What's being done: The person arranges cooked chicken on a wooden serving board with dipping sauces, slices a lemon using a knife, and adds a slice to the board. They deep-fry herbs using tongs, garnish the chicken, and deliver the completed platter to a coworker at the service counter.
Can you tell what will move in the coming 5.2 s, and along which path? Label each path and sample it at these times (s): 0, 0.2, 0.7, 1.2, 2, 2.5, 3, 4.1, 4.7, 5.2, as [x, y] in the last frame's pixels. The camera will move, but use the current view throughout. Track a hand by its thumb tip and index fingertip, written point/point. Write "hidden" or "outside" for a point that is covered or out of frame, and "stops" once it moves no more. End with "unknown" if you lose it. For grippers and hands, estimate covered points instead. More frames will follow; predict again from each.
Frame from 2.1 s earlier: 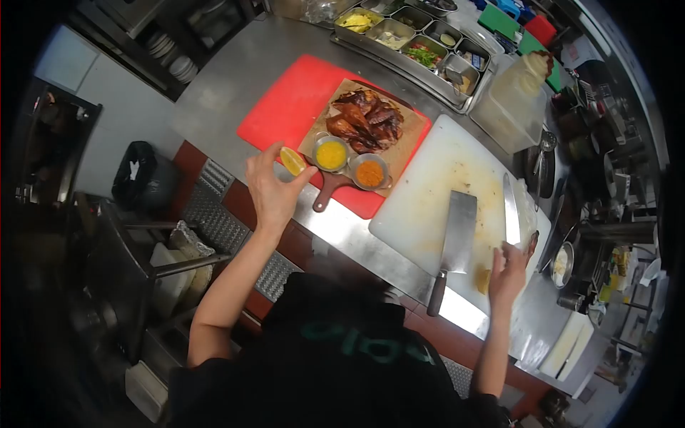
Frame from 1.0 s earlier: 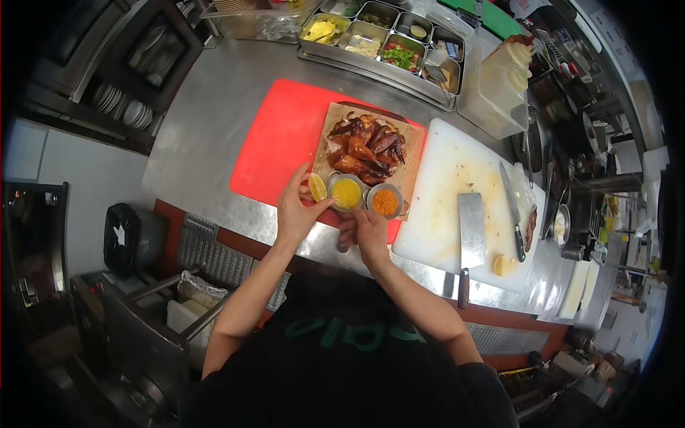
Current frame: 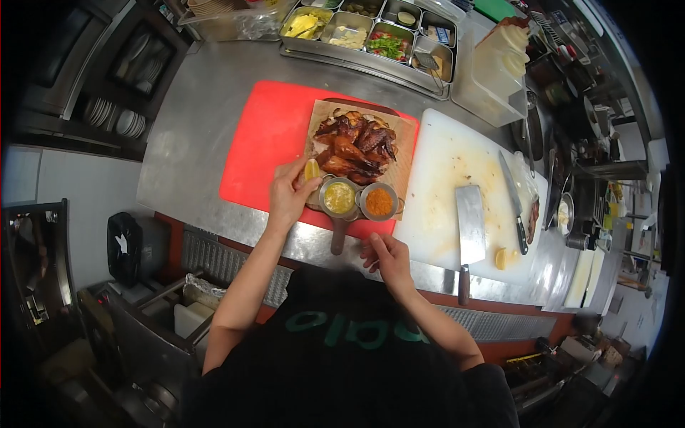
metal tongs: hidden hidden hidden hidden [120, 385] [89, 350] [102, 345] [92, 352] [97, 344] [96, 345]
bunch of herb sprigs: hidden hidden hidden hidden [114, 349] [114, 349] [115, 350] [106, 362] [111, 357] [110, 357]
left hand: [320, 184]/[307, 155] [278, 198]/[262, 186] [178, 326]/[164, 316] [133, 331]/[147, 317] [117, 374]/[116, 371] [84, 331]/[86, 324] [99, 335]/[103, 328] [104, 343]/[106, 338] [101, 334]/[102, 328] [120, 307]/[123, 300]
right hand: [373, 235]/[365, 244] [391, 256]/[389, 265] [177, 291]/[166, 282] [203, 254]/[209, 254] [102, 364]/[105, 365] [85, 343]/[86, 341] [100, 342]/[100, 341] [87, 343]/[89, 345] [93, 336]/[95, 340] [91, 338]/[93, 341]

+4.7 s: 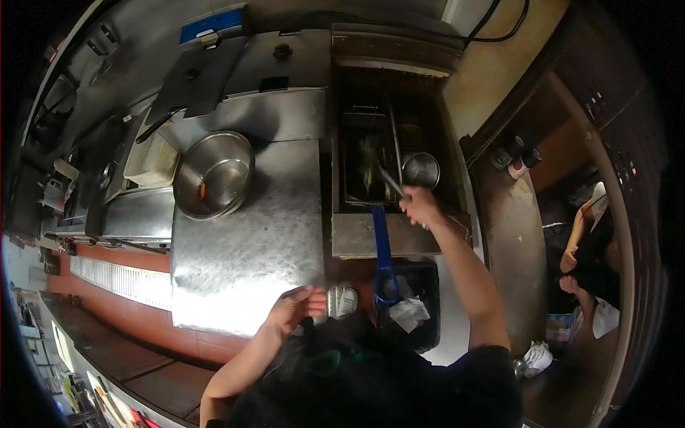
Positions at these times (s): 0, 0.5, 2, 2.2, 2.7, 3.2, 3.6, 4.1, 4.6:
metal tongs: [393, 183] [394, 182] hidden [61, 338] outside outside outside outside [117, 418]
bunch of herb sprigs: [369, 160] [370, 161] hidden [53, 334] outside outside outside outside outside
left hand: [311, 288]/[320, 290] [244, 376]/[250, 378] [248, 419]/[254, 419] outside outside [213, 413]/[213, 409] [209, 405]/[208, 401] [178, 378]/[176, 375] [146, 413]/[147, 411]
right hand: [401, 203]/[403, 187] [402, 200]/[404, 186] [129, 289]/[124, 256] [80, 352]/[70, 340] outside outside outside outside [106, 409]/[106, 417]

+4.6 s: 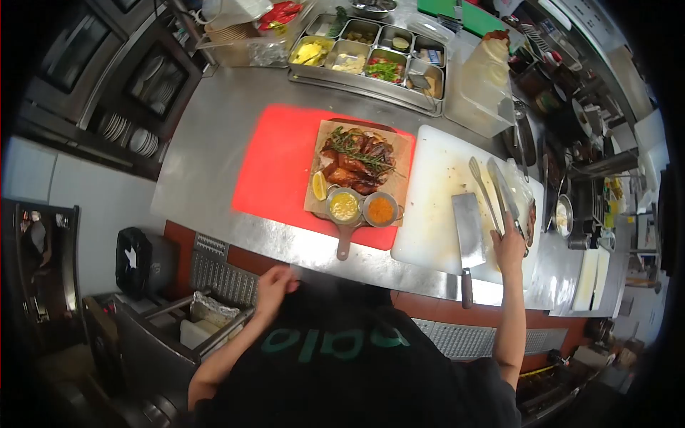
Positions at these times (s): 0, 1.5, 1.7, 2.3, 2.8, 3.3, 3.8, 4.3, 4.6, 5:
wooden serving board with roast chicken: [359, 171] [359, 171] [359, 171] [291, 210] [158, 239] [111, 251] [87, 249] [72, 267] [67, 270] [62, 265]
lemon wedge: [319, 186] [319, 186] [319, 186] [244, 231] [135, 264] [99, 276] [83, 274] [72, 287] [68, 288] [63, 281]
metal tongs: [492, 198] [493, 202] [491, 214] [491, 214] hidden hidden hidden hidden hidden hidden
bunch of herb sprigs: [356, 151] [356, 151] [356, 151] [280, 189] [133, 231] [91, 246] [72, 248] [62, 267] [58, 271] [56, 266]
white paper order ticket: hidden [554, 10] [554, 10] [551, 10] [187, 66] [87, 161] [77, 177] [83, 212] [74, 230] [58, 231]
metal cup of orange seasoning: [380, 210] [380, 210] [380, 210] [312, 255] [172, 275] [118, 270] [92, 252] [75, 265] [69, 266] [64, 260]
metal cup of yellow sauce: [344, 205] [344, 205] [344, 205] [271, 251] [153, 277] [111, 280] [91, 270] [77, 281] [72, 282] [67, 274]
left hand: [290, 272]/[293, 272] [353, 240]/[348, 248] [349, 244]/[344, 250] [295, 285]/[289, 286] [177, 299]/[178, 300] [131, 292]/[131, 294] [105, 273]/[108, 274] [86, 277]/[89, 278] [80, 277]/[83, 280] [75, 268]/[77, 272]
right hand: [494, 235]/[508, 211] [500, 233]/[506, 224] [516, 222]/[523, 213] [562, 14]/[555, 20] [210, 52]/[214, 55] [88, 152]/[92, 154] [76, 169]/[78, 170] [81, 204]/[82, 205] [72, 223]/[73, 223] [55, 226]/[56, 226]

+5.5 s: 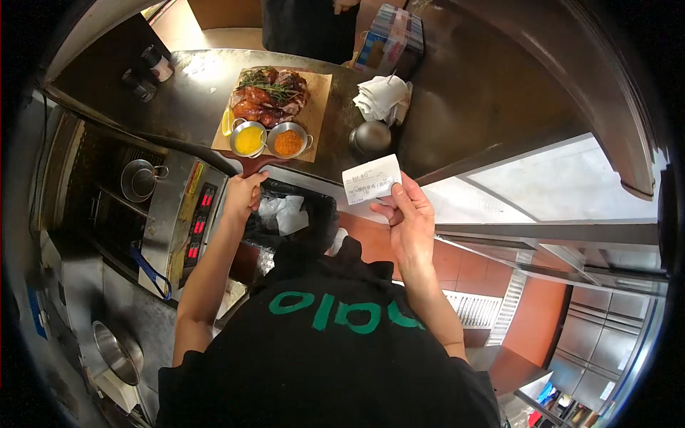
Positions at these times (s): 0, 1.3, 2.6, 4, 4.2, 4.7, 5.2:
white paper order ticket: [371, 179] [266, 238] [228, 128] [279, 249] [274, 251] [225, 223] [234, 232]
metal cup of orange seasoning: [287, 141] [275, 133] [312, 173] [329, 167] [327, 167] [328, 165] [300, 132]
left hand: [266, 172]/[256, 181] [257, 251]/[264, 252] [211, 139]/[217, 135] [262, 254]/[267, 251] [254, 251]/[263, 249] [204, 236]/[214, 230] [213, 242]/[222, 237]
right hand: [399, 186]/[391, 170] [297, 209]/[292, 211] [344, 169]/[340, 177] [353, 177]/[347, 180] [354, 174]/[347, 182] [350, 176]/[346, 180] [320, 140]/[317, 144]

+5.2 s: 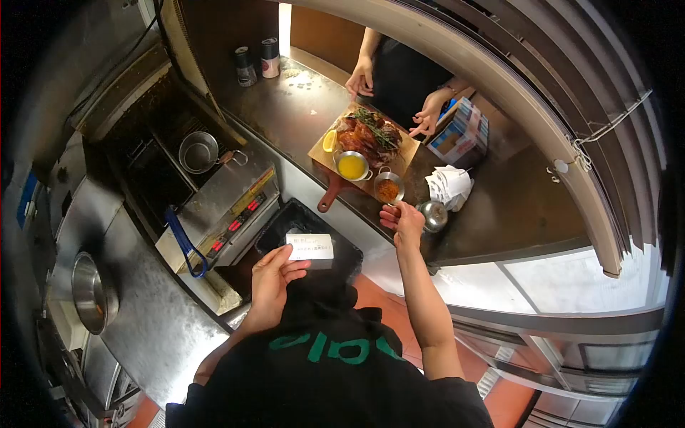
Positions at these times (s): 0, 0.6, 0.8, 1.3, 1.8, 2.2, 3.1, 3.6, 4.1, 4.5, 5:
white paper order ticket: [309, 246] [315, 207] [338, 170] [337, 150] [347, 176] [372, 210] [311, 297] [320, 362] [294, 379] [269, 382] [297, 384]
left hand: [287, 247]/[293, 246] [300, 198]/[305, 198] [318, 162]/[322, 163] [322, 143]/[326, 144] [326, 175]/[328, 175] [348, 211]/[347, 214] [292, 311]/[296, 311] [303, 346]/[302, 346] [291, 367]/[286, 362] [270, 364]/[270, 357] [305, 366]/[299, 352]
right hand: [399, 201]/[394, 203] [393, 193]/[388, 198] [398, 196]/[393, 200] [396, 195]/[389, 201] [404, 197]/[393, 206] [375, 213]/[371, 221] [333, 283]/[333, 281] [389, 210]/[391, 188] [371, 213]/[381, 189] [337, 261]/[346, 273] [310, 340]/[307, 339]

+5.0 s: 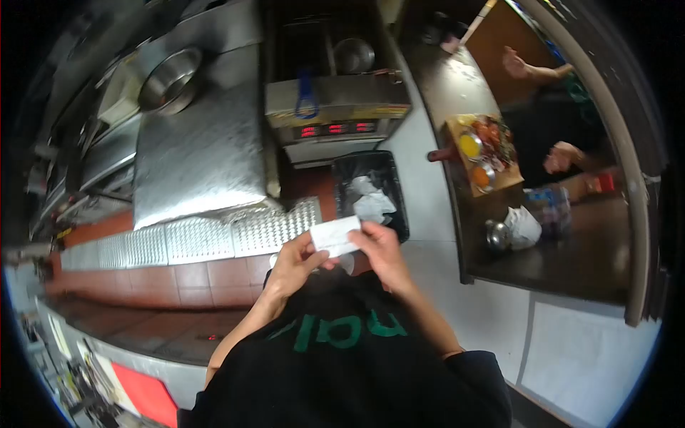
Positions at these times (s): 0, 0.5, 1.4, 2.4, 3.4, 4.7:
white paper order ticket: [336, 236] [435, 211] [474, 212] [537, 184] [574, 127] hidden
left hand: [326, 253]/[331, 238] [322, 237]/[321, 227] [315, 215]/[317, 209] [300, 220]/[306, 214] [329, 203]/[355, 216] [293, 200]/[290, 183]
right hand: [354, 232]/[349, 232] [430, 225]/[446, 207] [466, 221]/[487, 205] [535, 189]/[536, 193] [342, 250]/[348, 240] [457, 204]/[468, 217]

